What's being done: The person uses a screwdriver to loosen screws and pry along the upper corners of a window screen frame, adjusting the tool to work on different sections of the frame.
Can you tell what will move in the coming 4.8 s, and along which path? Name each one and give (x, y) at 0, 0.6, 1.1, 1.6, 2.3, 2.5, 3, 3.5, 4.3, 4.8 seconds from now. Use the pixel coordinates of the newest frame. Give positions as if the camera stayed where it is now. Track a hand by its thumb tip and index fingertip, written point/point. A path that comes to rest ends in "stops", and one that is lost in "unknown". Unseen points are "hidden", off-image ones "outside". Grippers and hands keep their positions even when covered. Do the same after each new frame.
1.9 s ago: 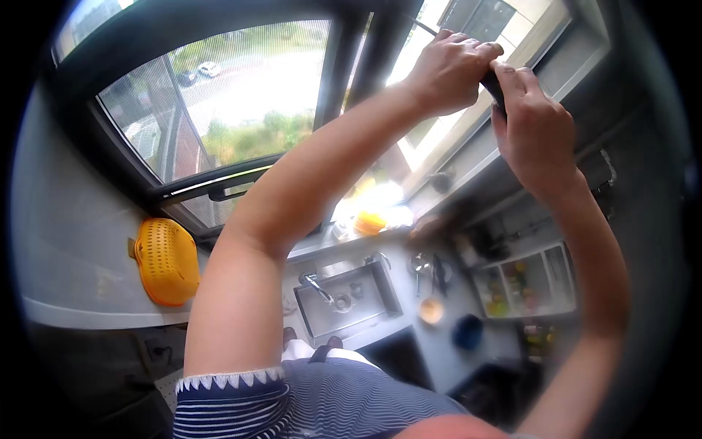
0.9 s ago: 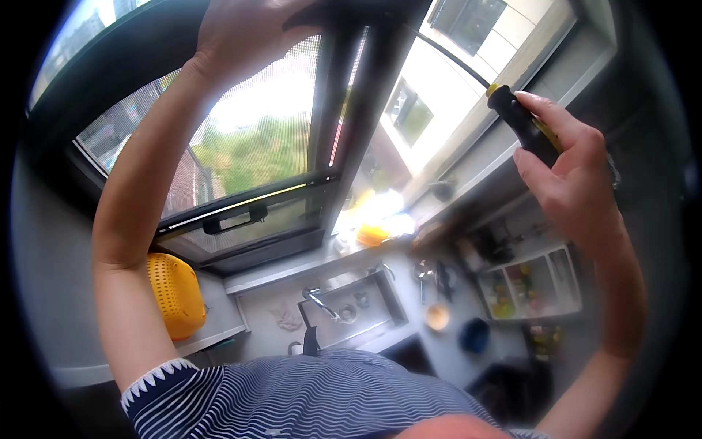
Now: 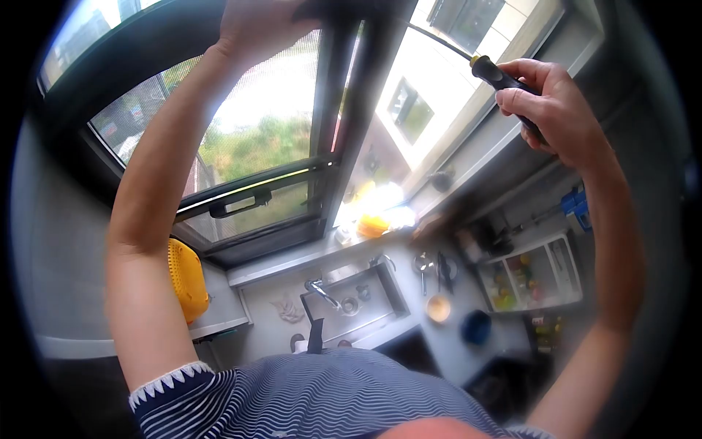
black and yellow screwdriver: (483, 68) (479, 72) (483, 75) (481, 67) (476, 78) (462, 92) (460, 93) (479, 75) (469, 91) (496, 55)
left hand: (313, 22)/outside (454, 57)/(464, 42) (312, 13)/outside (320, 13)/outside (318, 19)/outside stops
right hand: (501, 94)/(495, 82) (501, 110)/(498, 71) (509, 114)/(497, 73) (507, 102)/(500, 68) (500, 104)/(489, 90) (492, 117)/(473, 104) (495, 122)/(469, 109) (503, 108)/(497, 77) (503, 107)/(476, 100) (521, 79)/(512, 56)

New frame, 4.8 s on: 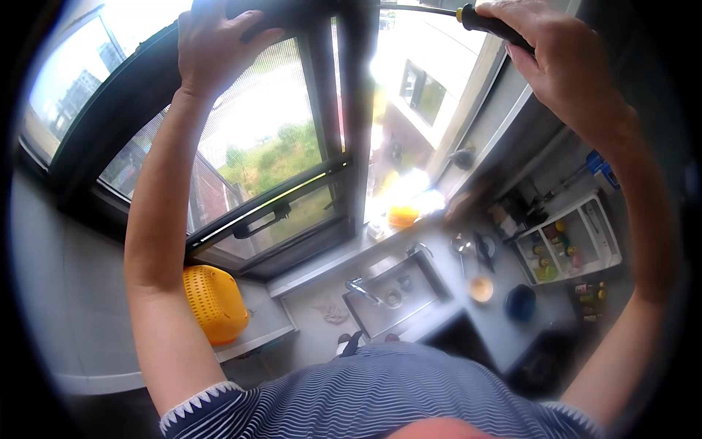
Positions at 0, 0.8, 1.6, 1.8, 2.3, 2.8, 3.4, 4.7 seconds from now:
black and yellow screwdriver: (468, 16) (463, 36) (463, 45) (459, 41) (458, 46) (454, 41) (452, 42) (441, 54)
left hand: (279, 29)/(255, 12) (279, 29)/(254, 14) (280, 28)/(255, 13) (280, 29)/(256, 11) (387, 28)/(371, 33) (413, 10)/(424, 18) (414, 12)/(426, 22) (410, 20)/(425, 34)
right hand: (504, 37)/(486, 13) (495, 62)/(480, 32) (488, 62)/(479, 49) (478, 58)/(466, 49) (479, 64)/(481, 55) (502, 47)/(471, 39) (483, 77)/(469, 28) (474, 98)/(456, 44)

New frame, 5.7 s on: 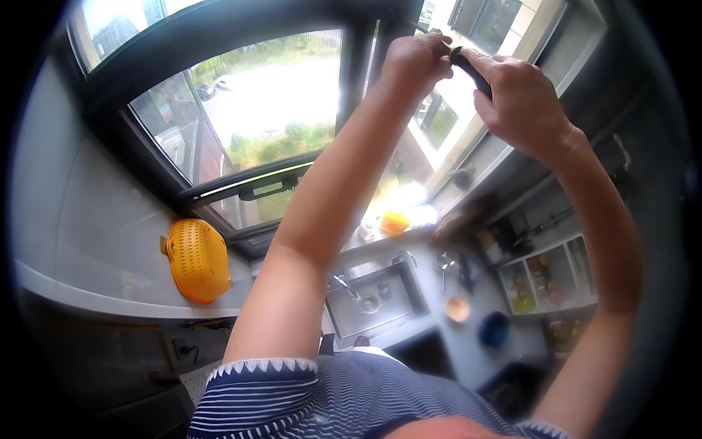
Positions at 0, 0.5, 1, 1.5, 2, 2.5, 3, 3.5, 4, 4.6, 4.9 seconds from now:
black and yellow screwdriver: (457, 56) (468, 61) (470, 64) (472, 68) (477, 68) (485, 87) (473, 78) (474, 77) (472, 70) (476, 58) (474, 51)
left hand: (437, 32)/(448, 42) (409, 16)/(393, 2) (359, 15)/outside (361, 15)/outside (362, 16)/(346, 0) (361, 17)/(344, 2) (359, 17)/(344, 3) (356, 16)/(346, 1) (356, 16)/(344, 0) (459, 41)/(468, 55) (458, 43)/(460, 56)
right hand: (473, 86)/(470, 49) (496, 76)/(476, 66) (493, 95)/(480, 62) (497, 73)/(485, 68) (488, 87)/(488, 63) (495, 104)/(493, 89) (483, 91)/(479, 82) (488, 84)/(482, 88) (489, 73)/(481, 85) (498, 56)/(485, 69) (511, 58)/(490, 57)

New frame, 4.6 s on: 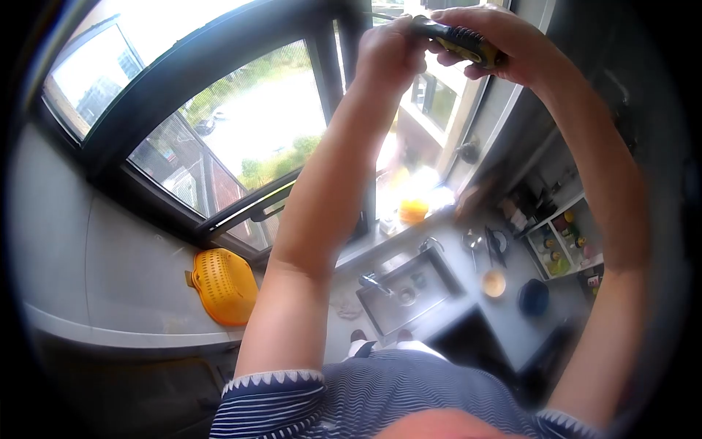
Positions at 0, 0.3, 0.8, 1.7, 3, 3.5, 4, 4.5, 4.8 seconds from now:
black and yellow screwdriver: (426, 27) (421, 22) (407, 30) (419, 40) (417, 47) (418, 46) (413, 34) (412, 41) (414, 42)
left hand: (406, 17)/(420, 27) (406, 20)/(413, 31) (295, 30)/(277, 16) (403, 22)/(414, 35) (403, 30)/(410, 44) (406, 31)/(409, 36) (394, 24)/(403, 32) (398, 33)/(405, 41) (404, 36)/(407, 41)
right hand: (442, 19)/(434, 36) (453, 15)/(434, 22) (437, 54)/(423, 33) (443, 47)/(434, 44) (446, 53)/(431, 51) (443, 74)/(435, 45) (434, 59)/(422, 34) (433, 55)/(414, 52) (438, 69)/(423, 32)

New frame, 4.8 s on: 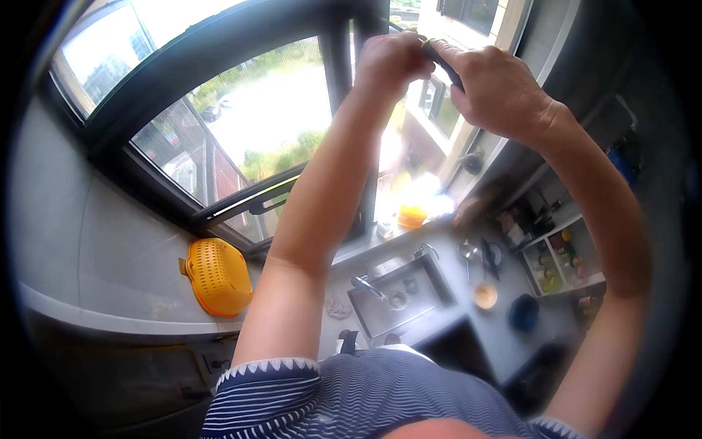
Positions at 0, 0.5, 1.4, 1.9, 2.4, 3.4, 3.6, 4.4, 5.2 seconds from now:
black and yellow screwdriver: (431, 49) (431, 52) (433, 47) (438, 44) (447, 41) (439, 41) (435, 38) (441, 35) (435, 41)
left hand: (421, 43)/(424, 48) (413, 40)/(423, 46) (413, 32)/(426, 41) (400, 28)/(401, 34) (317, 22)/(295, 7) (420, 21)/(434, 46) (418, 19)/(426, 36) (292, 34)/(280, 19) (415, 26)/(422, 38)
right hand: (453, 80)/(441, 41) (448, 83)/(439, 60) (467, 79)/(443, 43) (461, 62)/(448, 44) (478, 61)/(461, 41) (467, 65)/(438, 36) (454, 52)/(448, 39) (477, 63)/(448, 30) (465, 45)/(448, 43)

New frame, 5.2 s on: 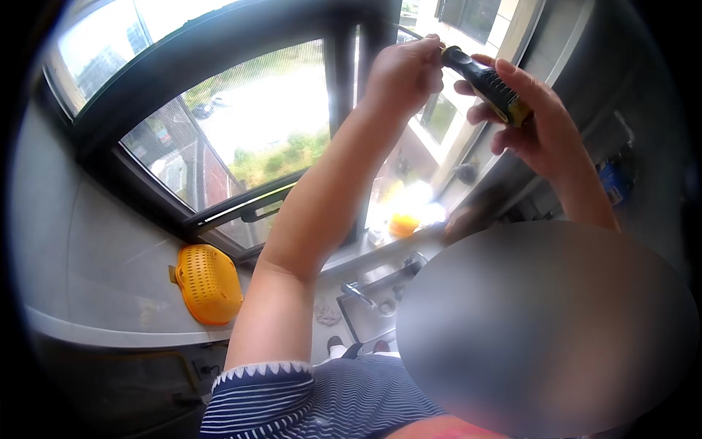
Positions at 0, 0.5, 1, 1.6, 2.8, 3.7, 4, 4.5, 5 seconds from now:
left hand: (431, 39)/(437, 51) (303, 34)/(292, 17) (386, 41)/(376, 42) (418, 40)/(419, 55) (434, 38)/(440, 61) (423, 39)/(428, 51) (437, 40)/(439, 51) (366, 26)/(355, 24) (336, 17)/(328, 26)
right hand: (491, 69)/(468, 61) (483, 93)/(465, 54) (490, 90)/(454, 55) (482, 78)/(460, 65) (485, 78)/(467, 66) (472, 87)/(454, 72) (478, 82)/(465, 42) (486, 84)/(473, 54) (476, 81)/(462, 54)

